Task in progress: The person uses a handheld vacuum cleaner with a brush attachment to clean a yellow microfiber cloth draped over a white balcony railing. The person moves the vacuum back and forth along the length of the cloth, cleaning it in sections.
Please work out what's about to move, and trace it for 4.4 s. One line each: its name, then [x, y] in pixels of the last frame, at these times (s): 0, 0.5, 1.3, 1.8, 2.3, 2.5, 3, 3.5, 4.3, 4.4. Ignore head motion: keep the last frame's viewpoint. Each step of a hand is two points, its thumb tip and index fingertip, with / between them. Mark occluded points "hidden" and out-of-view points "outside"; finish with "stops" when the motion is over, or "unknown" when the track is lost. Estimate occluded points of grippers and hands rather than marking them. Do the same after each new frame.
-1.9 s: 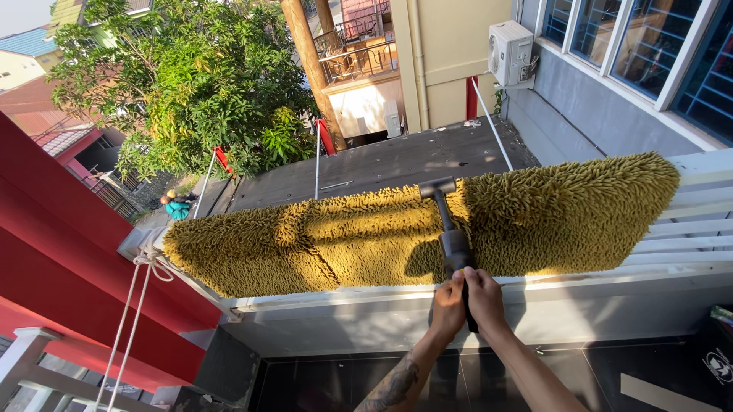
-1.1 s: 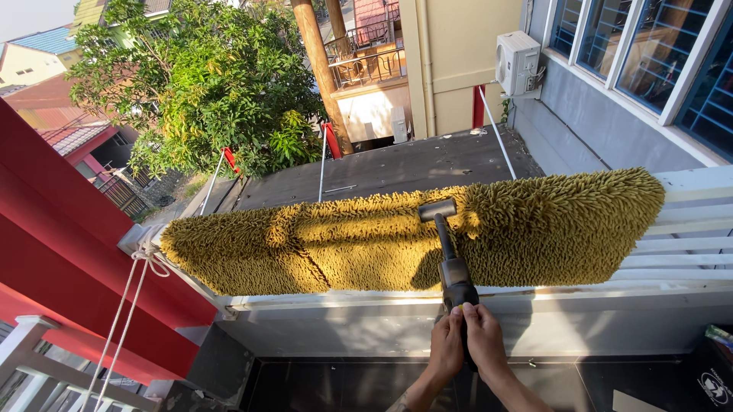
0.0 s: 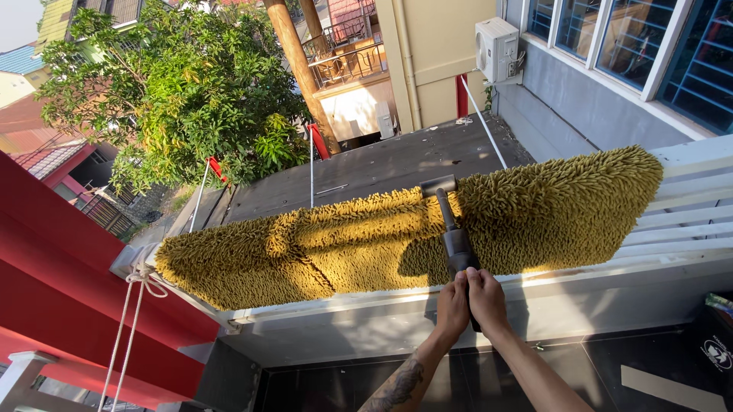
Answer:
black handheld vacuum cleaner: [458, 246] [477, 238] [490, 241] [493, 246] [504, 254] [510, 264] [542, 245] [561, 239] [601, 238] [604, 236]
left hand: [460, 273]/[473, 297] [487, 268]/[501, 290] [500, 267]/[509, 282] [502, 269]/[516, 290] [512, 281]/[523, 308] [522, 292]/[534, 315] [560, 270]/[576, 291] [581, 264]/[599, 281] [636, 257]/[655, 282] [635, 255]/[655, 279]
right hand: [470, 271]/[469, 285] [496, 261]/[491, 276] [509, 260]/[503, 275] [512, 263]/[502, 276] [525, 276]/[511, 283] [537, 288]/[522, 293] [571, 263]/[561, 276] [590, 254]/[584, 270] [641, 248]/[628, 258] [642, 244]/[629, 256]

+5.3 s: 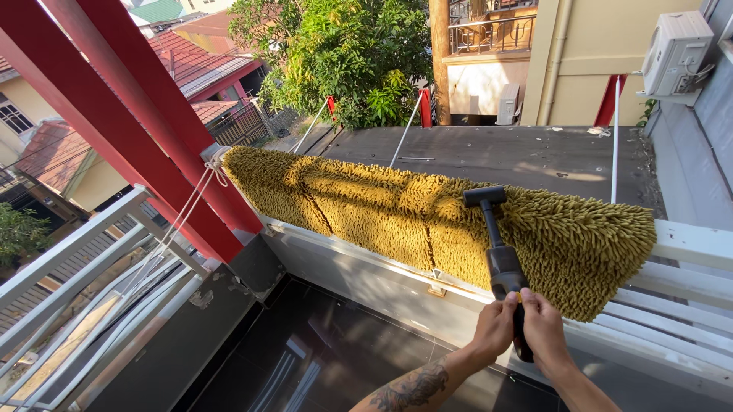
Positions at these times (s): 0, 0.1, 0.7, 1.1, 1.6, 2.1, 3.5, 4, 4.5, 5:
black handheld vacuum cleaner: [504, 265] [504, 255] [501, 252] [504, 247] [495, 239] [497, 239] [473, 241] [459, 245] [444, 241] [428, 240]
left hand: [513, 289]/[521, 317] [511, 280]/[519, 308] [511, 273]/[521, 302] [512, 269]/[525, 294] [499, 260]/[508, 289] [499, 264]/[507, 290] [480, 263]/[487, 284] [465, 269]/[471, 288] [445, 263]/[453, 286] [431, 260]/[440, 281]
right hand: [526, 286]/[513, 297] [525, 276]/[513, 289] [524, 268]/[514, 284] [529, 269]/[517, 278] [514, 264]/[501, 273] [514, 267]/[501, 275] [494, 264]/[483, 275] [478, 266]/[467, 276] [459, 263]/[450, 272] [446, 260]/[437, 268]

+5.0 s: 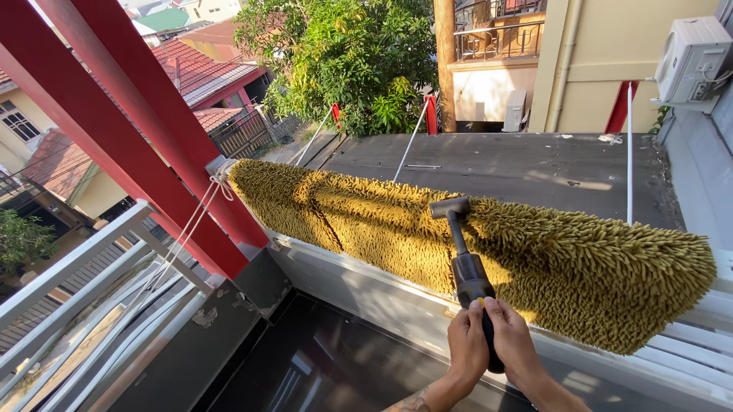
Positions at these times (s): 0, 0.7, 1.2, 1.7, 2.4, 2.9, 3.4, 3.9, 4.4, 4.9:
black handheld vacuum cleaner: [470, 275] [436, 250] [420, 251] [417, 256] [406, 222] [401, 222] [392, 224] [391, 230] [394, 234] [373, 203]
left hand: [475, 299]/[484, 322] [440, 269]/[447, 283] [419, 274]/[429, 289] [417, 278]/[428, 296] [413, 239]/[422, 257] [406, 239]/[418, 257] [397, 242]/[408, 258] [400, 249]/[409, 268] [401, 254]/[411, 276] [378, 212]/[389, 233]
right hand: [490, 299]/[479, 306] [455, 268]/[446, 277] [434, 272]/[426, 282] [432, 275]/[426, 288] [425, 236]/[419, 248] [418, 237]/[415, 248] [407, 237]/[407, 248] [412, 245]/[409, 257] [415, 251]/[412, 264] [392, 211]/[389, 222]

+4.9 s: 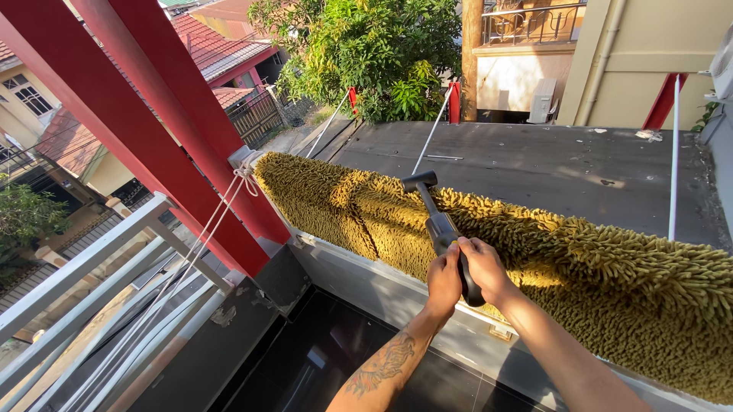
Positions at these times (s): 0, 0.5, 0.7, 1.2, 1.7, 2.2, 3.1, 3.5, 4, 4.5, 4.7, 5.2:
black handheld vacuum cleaner: [442, 230] [440, 255] [431, 231] [424, 252] [416, 257] [390, 227] [393, 253] [379, 215] [374, 214] [368, 226] [358, 211] [349, 207]
left hand: [453, 244]/[463, 269] [449, 276]/[460, 296] [441, 245]/[451, 269] [431, 272]/[442, 288] [420, 279]/[429, 296] [396, 244]/[408, 260] [391, 278]/[404, 297] [384, 231]/[395, 250] [376, 229]/[392, 243] [370, 243]/[386, 261] [361, 225]/[375, 245] [353, 219]/[367, 239]
right hand: [463, 240]/[457, 251] [460, 270]/[454, 282] [451, 240]/[445, 253] [446, 277]/[436, 279] [436, 280]/[427, 286] [411, 244]/[402, 252] [403, 277]/[395, 283] [395, 225]/[386, 236] [389, 223]/[382, 237] [385, 242]/[379, 257] [372, 221]/[369, 237] [362, 215]/[360, 233]

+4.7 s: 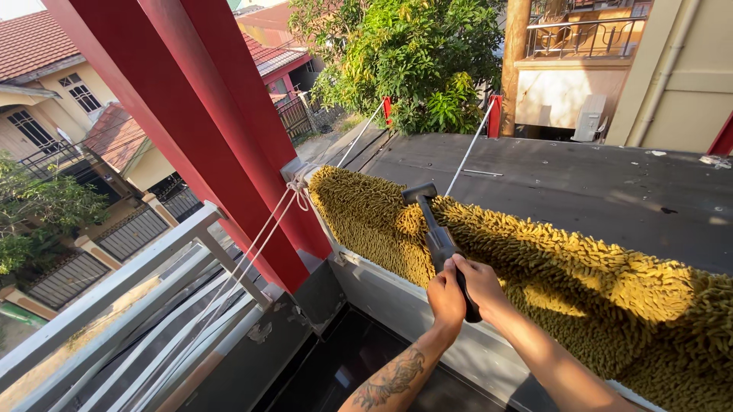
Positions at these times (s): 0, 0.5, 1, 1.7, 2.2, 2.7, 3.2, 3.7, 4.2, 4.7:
black handheld vacuum cleaner: [442, 244] [432, 238] [435, 257] [417, 244] [417, 252] [405, 247] [397, 231] [392, 217] [391, 213] [386, 208]
left hand: [449, 261]/[461, 284] [440, 254]/[451, 277] [443, 277]/[452, 302] [421, 259]/[430, 282] [422, 269]/[432, 295] [409, 264]/[420, 281] [399, 244]/[408, 267] [394, 229]/[402, 248] [393, 224]/[400, 243] [389, 215]/[398, 229]
right hand: [457, 256]/[452, 274] [448, 250]/[443, 268] [453, 273]/[447, 292] [433, 257]/[431, 280] [436, 267]/[429, 286] [428, 271]/[419, 278] [414, 248]/[405, 261] [408, 231]/[404, 245] [406, 223]/[401, 240] [403, 219]/[397, 233]

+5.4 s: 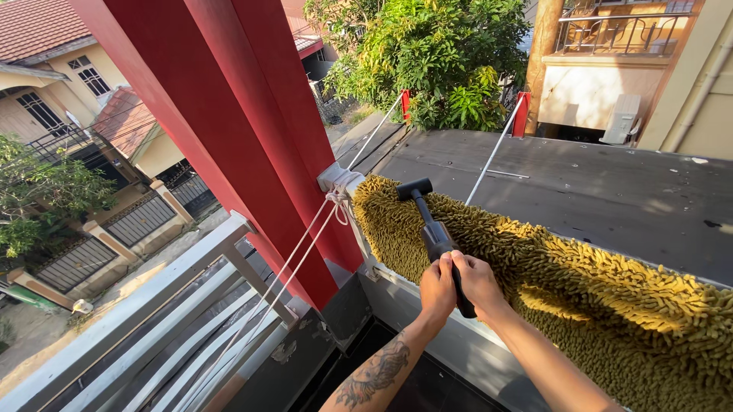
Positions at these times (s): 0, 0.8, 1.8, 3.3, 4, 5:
black handheld vacuum cleaner: [436, 239] [421, 250] [392, 220] [366, 216] [365, 213] [373, 224]
left hand: [447, 254]/[457, 271] [431, 266]/[444, 281] [401, 233]/[413, 255] [368, 229]/[370, 243] [369, 225]/[372, 241] [372, 241]/[376, 257]
right hand: [457, 252]/[448, 268] [446, 266]/[437, 284] [411, 230]/[406, 248] [383, 229]/[379, 244] [380, 225]/[373, 242] [389, 243]/[382, 253]

